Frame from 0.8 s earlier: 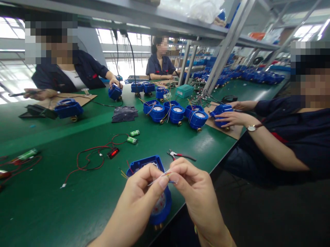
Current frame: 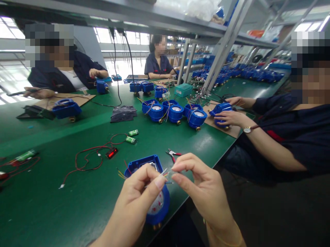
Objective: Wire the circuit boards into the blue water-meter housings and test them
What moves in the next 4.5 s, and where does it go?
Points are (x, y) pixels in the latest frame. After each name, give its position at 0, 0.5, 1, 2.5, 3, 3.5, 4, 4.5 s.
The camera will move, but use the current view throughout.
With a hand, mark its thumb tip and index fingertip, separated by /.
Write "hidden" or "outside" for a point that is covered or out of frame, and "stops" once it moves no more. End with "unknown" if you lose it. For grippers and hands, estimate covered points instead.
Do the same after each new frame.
bundle of thin colored wires: (164, 175) (164, 175) (166, 175) (166, 186) (165, 189) (169, 190) (168, 191) (169, 192)
left hand: (164, 175)/(158, 190) (165, 175)/(158, 190) (163, 172)/(159, 190) (165, 180)/(158, 195) (165, 184)/(158, 199) (167, 186)/(160, 198) (166, 186)/(159, 201) (167, 187)/(159, 202)
right hand: (171, 173)/(172, 173) (166, 175)/(168, 179) (172, 174)/(173, 180) (167, 181)/(165, 178) (168, 183)/(168, 185) (184, 179)/(182, 174) (171, 186)/(174, 185) (192, 172)/(191, 177)

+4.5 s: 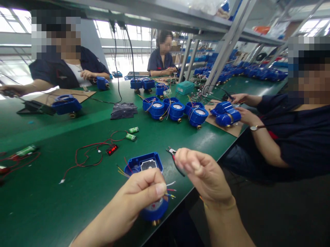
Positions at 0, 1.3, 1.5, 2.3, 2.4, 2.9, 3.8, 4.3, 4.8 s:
bundle of thin colored wires: (169, 190) (169, 189) (169, 188) (169, 178) (169, 177) (170, 178) (165, 171) stops
left hand: (167, 185)/(159, 200) (168, 183)/(160, 197) (167, 182)/(160, 196) (166, 177)/(163, 195) (166, 178)/(165, 194) (165, 179)/(166, 195) (165, 172)/(166, 185) (166, 174)/(167, 184) (164, 171)/(163, 189)
right hand: (193, 170)/(192, 175) (181, 176)/(180, 175) (174, 183)/(171, 178) (182, 170)/(175, 164) (176, 174)/(174, 169) (187, 158)/(185, 164) (167, 178)/(166, 173) (167, 170)/(165, 175) (173, 167)/(172, 179)

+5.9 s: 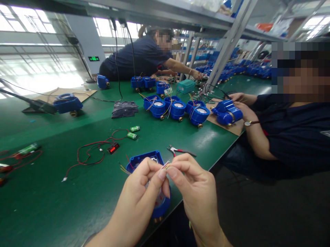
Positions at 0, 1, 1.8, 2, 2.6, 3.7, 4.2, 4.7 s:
left hand: (166, 167)/(164, 183) (167, 168)/(165, 181) (166, 169)/(165, 188) (164, 168)/(163, 185) (163, 167)/(163, 181) (168, 170)/(164, 187) (169, 170)/(161, 189) (170, 171)/(161, 190)
right hand: (167, 166)/(165, 169) (168, 167)/(165, 171) (170, 165)/(169, 173) (169, 164)/(169, 173) (191, 155)/(182, 154) (171, 170)/(174, 170) (172, 172)/(174, 174) (174, 172)/(176, 175)

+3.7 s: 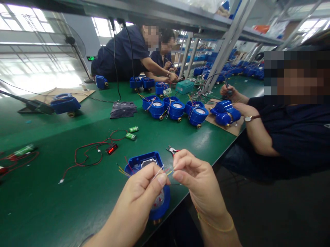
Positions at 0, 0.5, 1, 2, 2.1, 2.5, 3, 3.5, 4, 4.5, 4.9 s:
bundle of thin colored wires: (165, 173) (167, 173) (167, 173) (166, 176) (166, 173) (171, 175) (168, 172) (166, 169) (164, 169) (165, 169) (162, 167)
right hand: (170, 171)/(173, 171) (171, 173)/(174, 175) (173, 174)/(175, 176) (176, 185)/(182, 184) (175, 186)/(181, 183) (172, 190)/(176, 183) (181, 184)/(187, 182) (168, 178)/(168, 175) (168, 169)/(168, 180) (168, 165)/(169, 178) (184, 160)/(183, 164)

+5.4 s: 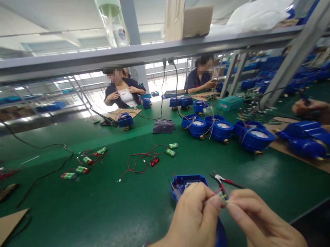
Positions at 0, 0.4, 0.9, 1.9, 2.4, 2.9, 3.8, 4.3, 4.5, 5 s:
bundle of thin colored wires: (220, 196) (216, 197) (221, 200) (217, 201) (218, 201) (221, 205) (221, 205) (222, 207) (223, 208) (222, 205)
left hand: (215, 193)/(216, 209) (215, 194)/(212, 213) (220, 195)/(214, 215) (222, 197)/(212, 217) (221, 198)/(214, 218) (225, 201)/(216, 221) (224, 202)/(216, 223) (225, 206)/(216, 225) (225, 207)/(217, 228) (226, 203)/(218, 224)
right hand: (225, 208)/(230, 212) (249, 195)/(246, 203) (228, 199)/(231, 210) (227, 207)/(224, 211) (229, 207)/(227, 213) (229, 208)/(228, 213) (233, 211)/(229, 213) (234, 211)/(230, 214) (238, 213)/(234, 219) (216, 191)/(227, 176)

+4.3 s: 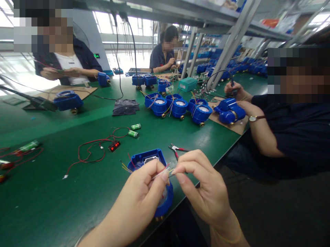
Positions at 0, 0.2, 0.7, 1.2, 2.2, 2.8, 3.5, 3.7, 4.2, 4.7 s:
bundle of thin colored wires: (169, 171) (169, 171) (169, 169) (168, 167) (162, 170) (161, 170) (162, 170) (162, 170) (164, 169) (165, 171)
red-and-black wire cutters: (178, 150) (178, 150) (178, 150) (183, 159) (166, 190) (166, 191) (167, 190) (169, 189) (173, 186) (172, 186)
left hand: (171, 169)/(163, 188) (171, 170)/(163, 189) (171, 167)/(165, 185) (171, 166)/(169, 182) (169, 169)/(164, 182) (168, 171)/(162, 182) (169, 171)/(163, 183) (168, 170)/(163, 182) (166, 167)/(165, 184) (168, 167)/(169, 181)
right hand: (178, 171)/(174, 174) (180, 172)/(177, 177) (173, 158)/(181, 145) (188, 165)/(180, 155) (190, 200)/(172, 183) (189, 198)/(171, 187) (189, 199)/(171, 189) (188, 197)/(169, 192) (192, 196)/(173, 185) (189, 195)/(171, 181)

